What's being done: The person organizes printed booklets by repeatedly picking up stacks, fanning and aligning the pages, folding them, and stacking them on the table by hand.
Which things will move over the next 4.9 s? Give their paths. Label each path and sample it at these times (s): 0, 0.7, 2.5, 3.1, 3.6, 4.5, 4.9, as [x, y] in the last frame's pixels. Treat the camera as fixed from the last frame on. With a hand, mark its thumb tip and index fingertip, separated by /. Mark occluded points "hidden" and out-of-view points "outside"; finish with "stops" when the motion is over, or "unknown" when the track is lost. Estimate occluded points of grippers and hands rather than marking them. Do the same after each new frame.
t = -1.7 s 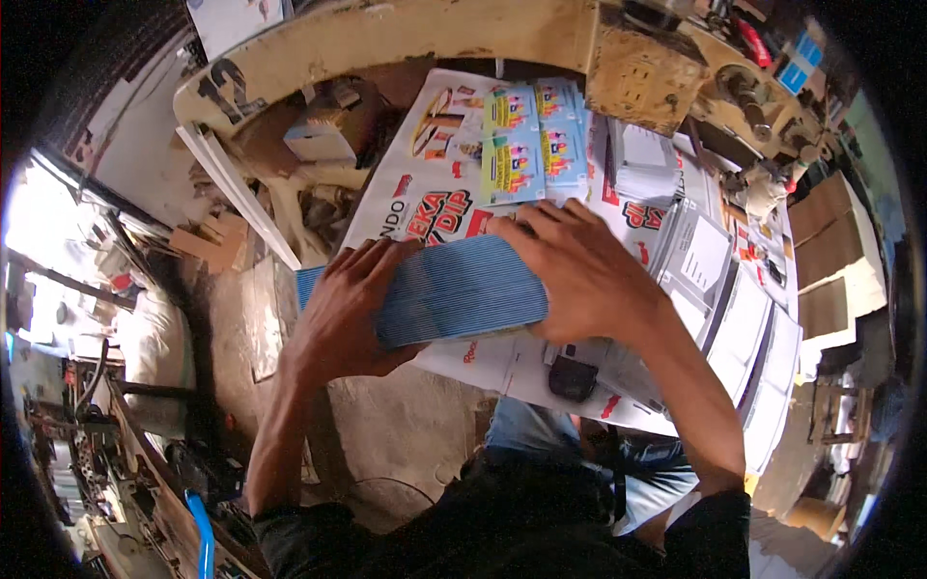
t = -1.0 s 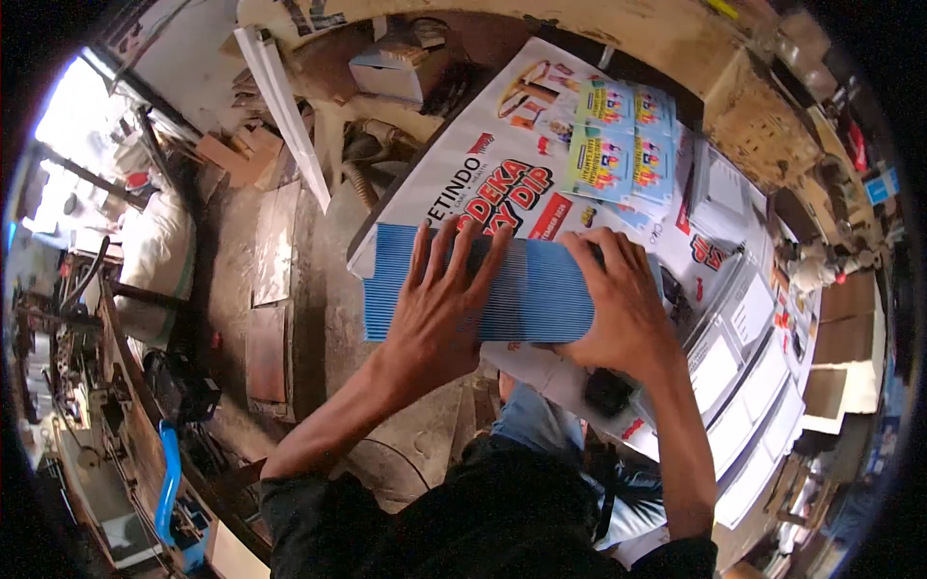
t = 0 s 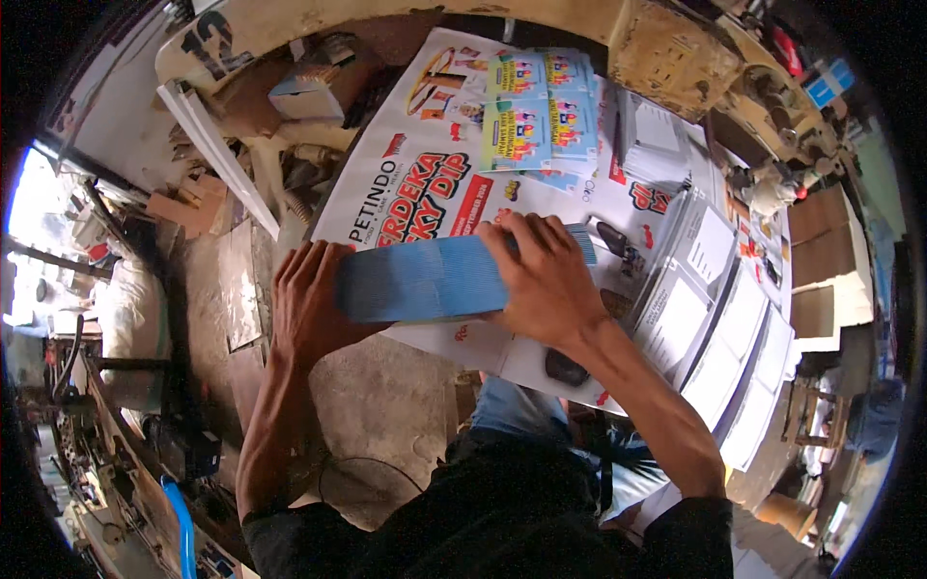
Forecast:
thick stack of blue booklets: [442, 278] [441, 275] [438, 206] [475, 214] [447, 207] [407, 221] [405, 215]
left hand: [381, 308]/[347, 253] [379, 307]/[347, 257] [433, 294]/[406, 261] [447, 325]/[437, 281] [454, 313]/[432, 271] [364, 289]/[380, 260] [407, 294]/[381, 255]
right hand: [504, 286]/[494, 229] [453, 352]/[463, 173] [482, 351]/[526, 214] [568, 228]/[576, 162] [559, 256]/[565, 183] [481, 364]/[548, 186] [480, 342]/[528, 200]

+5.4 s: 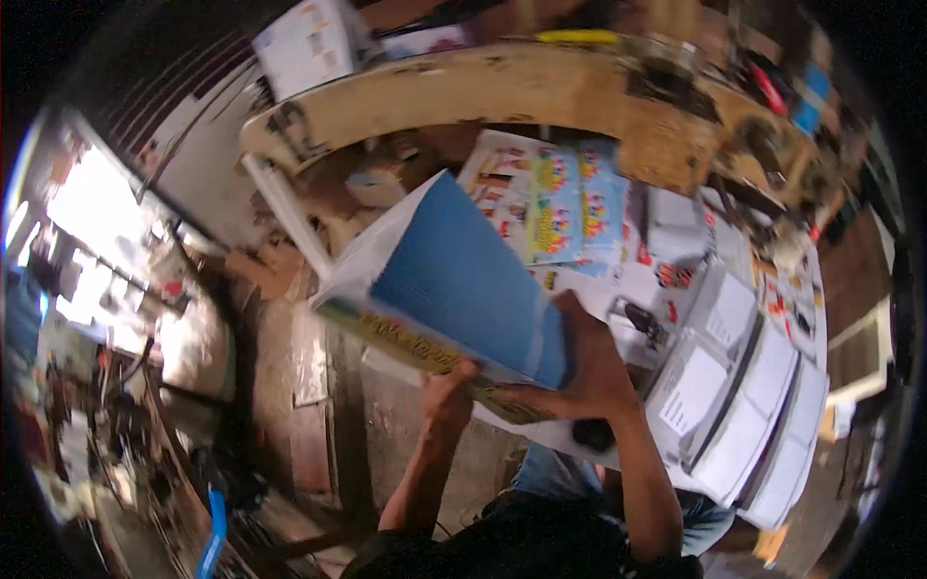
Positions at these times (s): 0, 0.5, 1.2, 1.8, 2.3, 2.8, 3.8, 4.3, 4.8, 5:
thick stack of blue booklets: [452, 289] [424, 294] [441, 292] [438, 281] [431, 293] [454, 279] stops
thin bunch of blue booklets: hidden hidden hidden hidden hidden [519, 257] [537, 315] [524, 318] [510, 322] [553, 315]
left hand: [474, 359]/[458, 336] [454, 349]/[455, 332] [433, 267]/[429, 267] [444, 281]/[409, 262] [439, 280]/[397, 250] [515, 344]/[447, 221] [558, 373]/[467, 285] [552, 386]/[470, 310] [527, 361]/[493, 317] [521, 356]/[480, 309]
right hand: [511, 395]/[541, 301] [490, 385]/[524, 306] [431, 340]/[464, 313] [419, 326]/[457, 290] [462, 365]/[481, 341] [525, 302]/[533, 276] [657, 367]/[633, 224] [594, 359]/[527, 271] [623, 362]/[563, 247] [676, 336]/[707, 206]

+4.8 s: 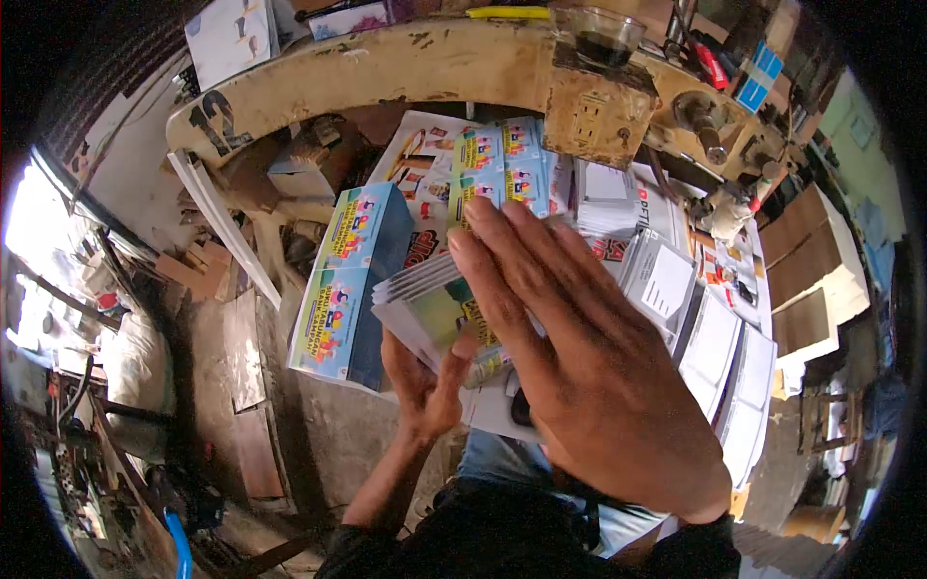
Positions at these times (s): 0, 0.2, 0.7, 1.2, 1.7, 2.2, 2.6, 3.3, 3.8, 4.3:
thick stack of blue booklets: [348, 282] [348, 282] [348, 282] [348, 282] [358, 284] [364, 285] [356, 283] [379, 297] [404, 283] [421, 312]
thin bunch of blue booklets: [435, 307] [480, 297] [474, 300] [447, 320] [351, 259] hidden hidden hidden hidden hidden
left hand: [456, 346]/[417, 302] [449, 342]/[402, 295] [441, 349]/[399, 305] [461, 345]/[426, 322] [354, 239]/[328, 226] [344, 268]/[322, 247] [305, 300]/[314, 284] [312, 326]/[326, 315] [341, 335]/[300, 295] [388, 354]/[383, 259]
right hand: [557, 343]/[481, 222] [614, 313]/[644, 175] [555, 346]/[583, 259] [517, 368]/[526, 325] [388, 368]/[396, 356] [360, 326]/[393, 319] [343, 327]/[386, 312] [344, 343]/[401, 307] [423, 339]/[444, 257] [481, 341]/[460, 251]

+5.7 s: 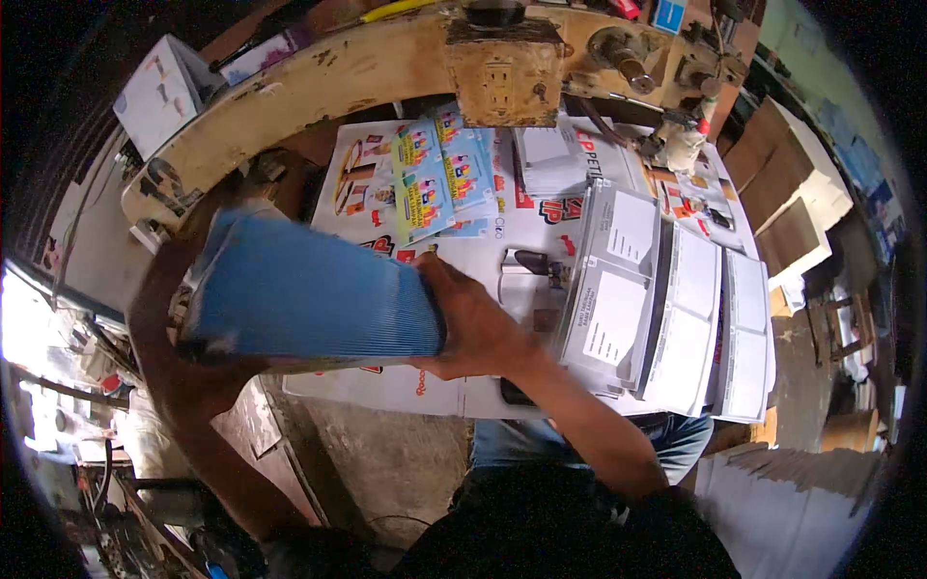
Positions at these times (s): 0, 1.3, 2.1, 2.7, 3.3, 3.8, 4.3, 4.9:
thick stack of blue booklets: [311, 294] [386, 338] [406, 346] [413, 361] [408, 352] [418, 355] [388, 375] [408, 376]
left hand: [291, 368]/[216, 245] [356, 407]/[264, 324] [371, 362]/[366, 305] [376, 388]/[376, 319] [395, 390]/[381, 308] [392, 364]/[382, 327] [355, 358]/[351, 319] [380, 366]/[385, 328]
right hand: [415, 355]/[414, 265] [492, 325]/[445, 253] [471, 373]/[458, 286] [473, 396]/[459, 302] [448, 378]/[442, 307] [403, 476]/[391, 436] [498, 487]/[512, 481] [500, 479]/[518, 474]

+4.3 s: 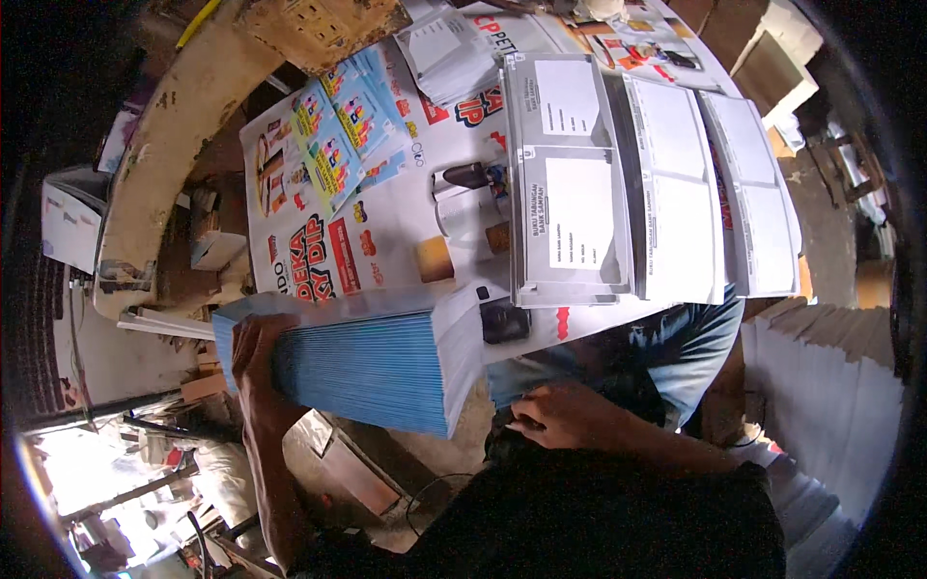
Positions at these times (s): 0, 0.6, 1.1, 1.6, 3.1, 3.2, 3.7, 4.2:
thick stack of blue booklets: [355, 362] [380, 351] [384, 371] [366, 362] [365, 346] stops
left hand: [318, 358]/[293, 325] [350, 352]/[334, 316] [356, 365]/[355, 330] [362, 371]/[355, 320] [364, 378]/[358, 331] [360, 376]/[350, 337] stops
right hand: [516, 431]/[531, 420] [517, 422]/[535, 411] [409, 335]/[422, 309] [411, 366]/[414, 318] [420, 369]/[410, 314] [415, 361]/[398, 314] [416, 371]/[397, 320] [411, 377]/[385, 326]

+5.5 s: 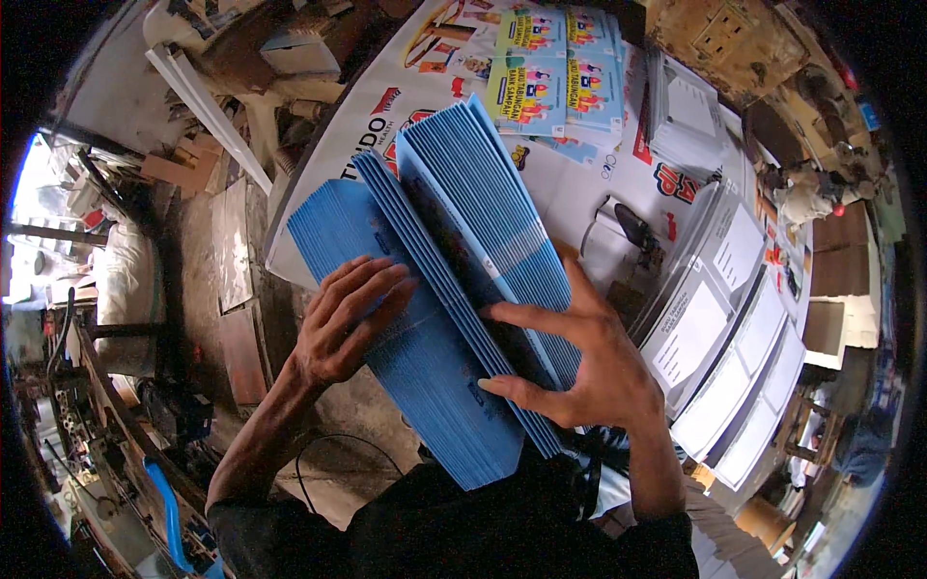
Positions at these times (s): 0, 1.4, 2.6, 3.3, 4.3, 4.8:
thick stack of blue booklets: [442, 297] [475, 135] [461, 243] [441, 242] [451, 171] [422, 244]
left hand: [396, 309]/[412, 285] [271, 274]/[312, 221] [443, 273]/[398, 136] [338, 314]/[315, 191] [391, 255]/outside [248, 276]/[208, 157]
right hand: [500, 390]/[503, 311] [547, 260]/[611, 171] [505, 295]/[495, 175] [513, 294]/[528, 189] [455, 309]/[508, 210] [565, 303]/[589, 186]

